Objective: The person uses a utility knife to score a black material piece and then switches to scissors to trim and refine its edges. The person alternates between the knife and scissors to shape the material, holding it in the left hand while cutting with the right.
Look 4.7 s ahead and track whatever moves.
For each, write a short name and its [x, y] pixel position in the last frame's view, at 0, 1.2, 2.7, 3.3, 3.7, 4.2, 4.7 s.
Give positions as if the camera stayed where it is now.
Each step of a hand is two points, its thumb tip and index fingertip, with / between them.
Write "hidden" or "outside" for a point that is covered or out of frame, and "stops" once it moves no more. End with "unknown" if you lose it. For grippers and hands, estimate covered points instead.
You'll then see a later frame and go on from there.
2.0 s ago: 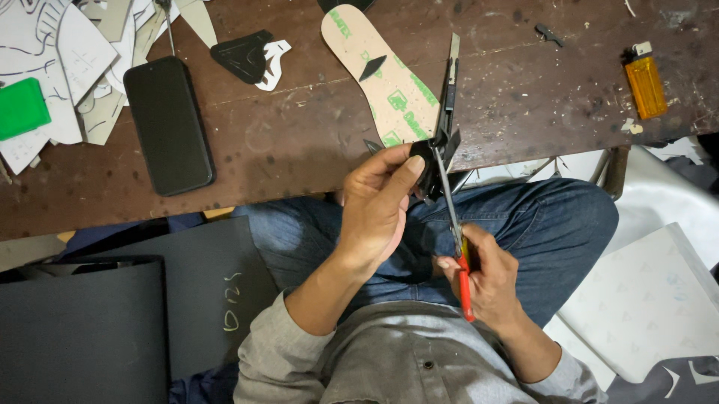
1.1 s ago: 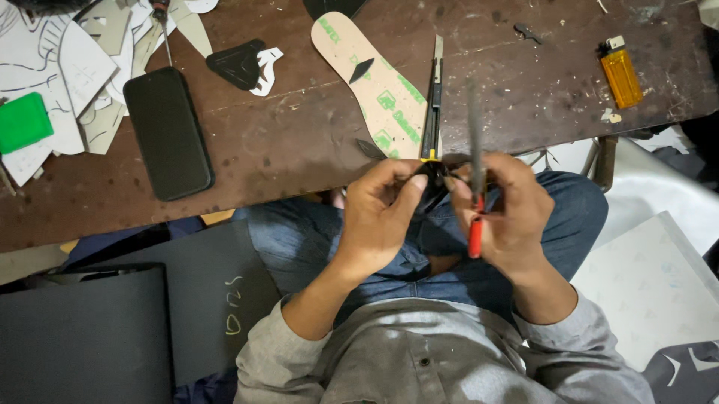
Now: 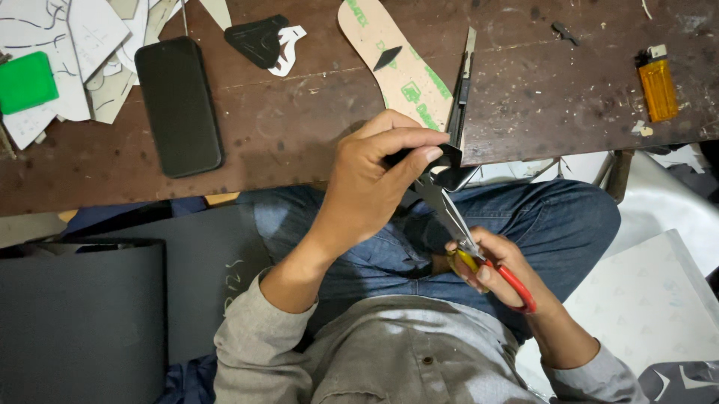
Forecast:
black material piece with cut-outs: [438, 159] [436, 153] [448, 159] [456, 161] stops
left hand: [442, 149]/[448, 135] [433, 161]/[430, 131] [444, 166]/[435, 146] [448, 164]/[440, 153] [449, 164]/[442, 159] [449, 167]/[442, 167] [444, 166]/[439, 166]
right hand: [478, 272]/[450, 255] [475, 269]/[441, 243] [471, 261]/[435, 245] [461, 257]/[434, 244] [465, 258]/[431, 242] [457, 255]/[433, 242] [455, 255]/[432, 240]

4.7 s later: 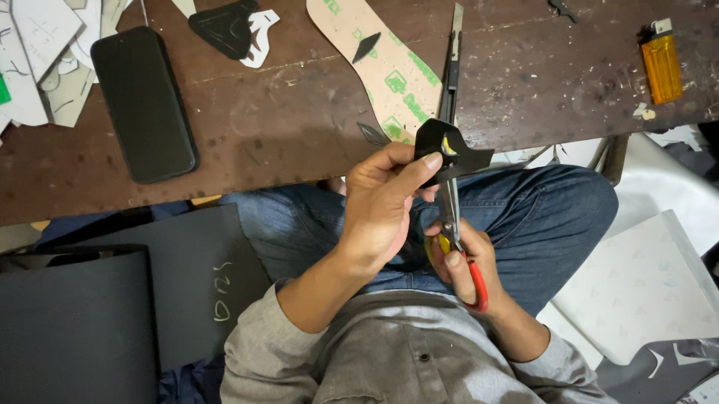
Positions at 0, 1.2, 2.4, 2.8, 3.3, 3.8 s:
black material piece with cut-outs: [448, 153] [455, 161] [459, 162] [460, 164] [455, 173] [465, 196]
large scissors with red and yellow handles: [452, 233] [451, 233] [451, 233] [451, 233] [518, 204] [564, 187]
left hand: [438, 160]/[432, 160] [433, 149]/[426, 136] [439, 152]/[431, 142] [437, 153]/[431, 145] [432, 164]/[426, 153] [445, 192]/[442, 182]
right hand: [451, 253]/[428, 237] [454, 255]/[421, 232] [449, 251]/[424, 230] [442, 250]/[426, 233] [471, 216]/[483, 186] [492, 186]/[534, 160]

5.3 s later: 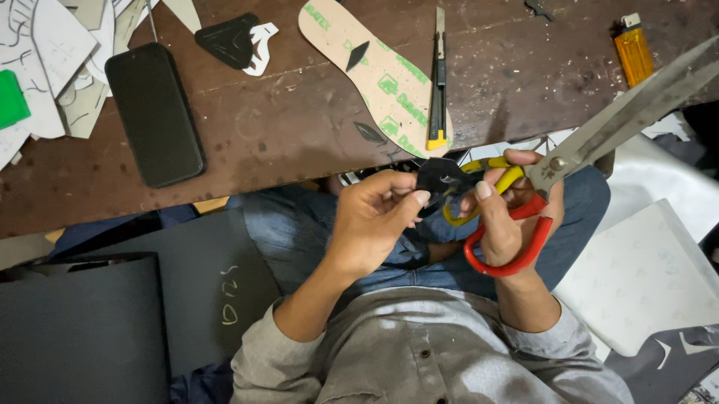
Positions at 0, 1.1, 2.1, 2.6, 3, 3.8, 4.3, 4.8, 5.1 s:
black material piece with cut-outs: [443, 183] [442, 188] [411, 124] [395, 91] [396, 91] [393, 92] [394, 88] [399, 96] [403, 99]
large scissors with red and yellow handles: [548, 171] [543, 168] [580, 12] [539, 15] stops
black and yellow utility knife: [438, 81] [438, 81] [438, 81] [438, 81] [438, 81] [432, 67] [447, 47] [407, 74] [407, 74]
left hand: [422, 196]/[423, 185] [416, 195]/[420, 189] [391, 136]/[393, 135] [377, 107]/[377, 96] [376, 109]/[376, 103] [374, 110]/[374, 110] [375, 109]/[368, 83] [378, 112]/[375, 106] [376, 115]/[375, 105]
right hand: [484, 182]/[513, 152] [483, 176]/[509, 152] [576, 55]/[600, 3] [546, 57]/[556, 5] [529, 52]/[542, 14] [451, 75]/[438, 36] [465, 62]/[470, 18] [421, 90]/[420, 71] [408, 103]/[411, 89]

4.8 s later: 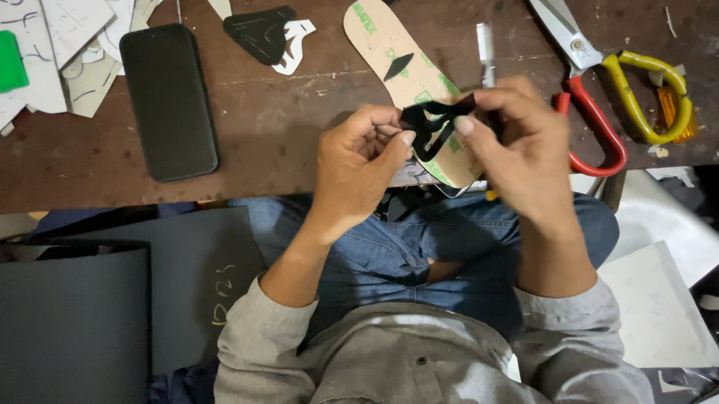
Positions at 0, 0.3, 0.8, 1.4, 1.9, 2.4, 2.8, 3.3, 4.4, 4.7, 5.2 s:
black material piece with cut-outs: [434, 121] [436, 124] [447, 107] [448, 116] [451, 127] [485, 107] [485, 109] [449, 125] [451, 121] [448, 120] [451, 113]
black and yellow utility knife: [489, 85] [489, 85] [489, 85] [489, 85] [489, 85] [489, 85] [489, 85] [489, 85] [578, 143] [531, 154] [486, 164]
left hand: [409, 134]/[406, 128] [407, 137]/[407, 127] [394, 131]/[405, 106] [423, 114]/[426, 92] [412, 123]/[414, 88] [463, 168]/[454, 102] [424, 161]/[436, 156] [431, 151]/[435, 119] [420, 147]/[436, 138] stops
right hand: [458, 119]/[460, 97] [438, 127]/[445, 113] [486, 96]/[479, 115] [483, 100]/[474, 116] [489, 101]/[481, 115] [524, 83]/[521, 106] [524, 85]/[521, 111] [462, 110]/[475, 106] [552, 109]/[537, 87] [487, 132]/[496, 113] [462, 152]/[470, 140]

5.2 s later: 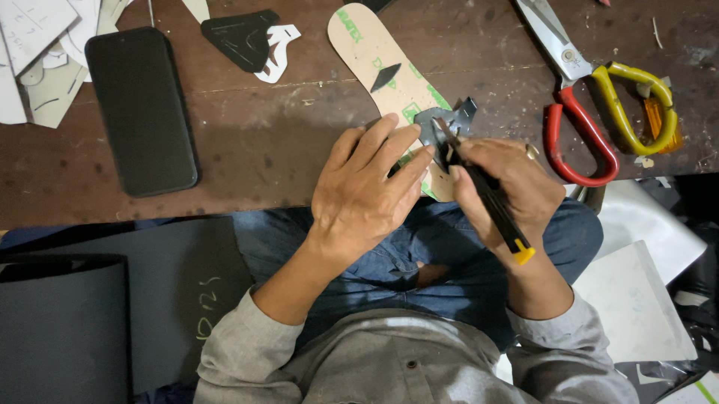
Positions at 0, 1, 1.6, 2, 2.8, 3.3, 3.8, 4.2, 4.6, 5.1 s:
black and yellow utility knife: [484, 191] [483, 197] [476, 191] [474, 190] [466, 191] [466, 193] [466, 200] [463, 205] [463, 212] [467, 220]
right hand: [455, 166]/[463, 154] [454, 160]/[464, 154] [446, 155]/[450, 155] [445, 156]/[449, 154] [443, 155]/[448, 159] [444, 157]/[447, 161] [446, 159]/[450, 166] [448, 164]/[452, 171] [449, 168]/[452, 174] [452, 179]/[456, 183]

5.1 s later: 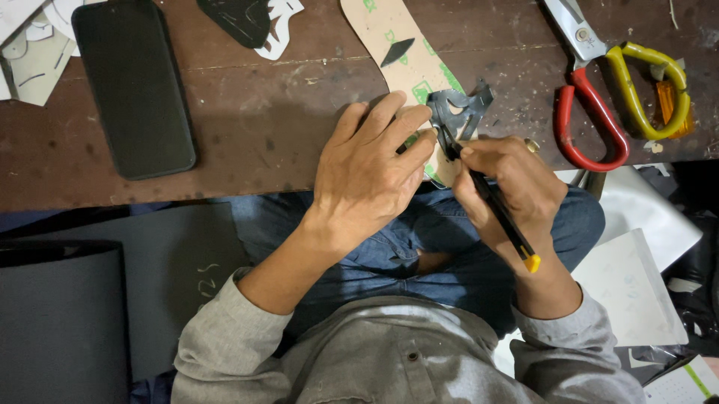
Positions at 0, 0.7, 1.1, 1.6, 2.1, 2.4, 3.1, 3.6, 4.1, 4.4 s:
black and yellow utility knife: [490, 199] [488, 204] [488, 206] [501, 184] [488, 176] [486, 174] [491, 200] [493, 175] [487, 173] [486, 175]
right hand: [461, 162]/[465, 166] [465, 168]/[467, 173] [466, 173]/[469, 177] [463, 147]/[469, 142] [455, 140]/[460, 139] [453, 139]/[455, 139] [462, 163]/[466, 167] [459, 139]/[463, 136] [453, 137]/[457, 136] [453, 139]/[457, 139]

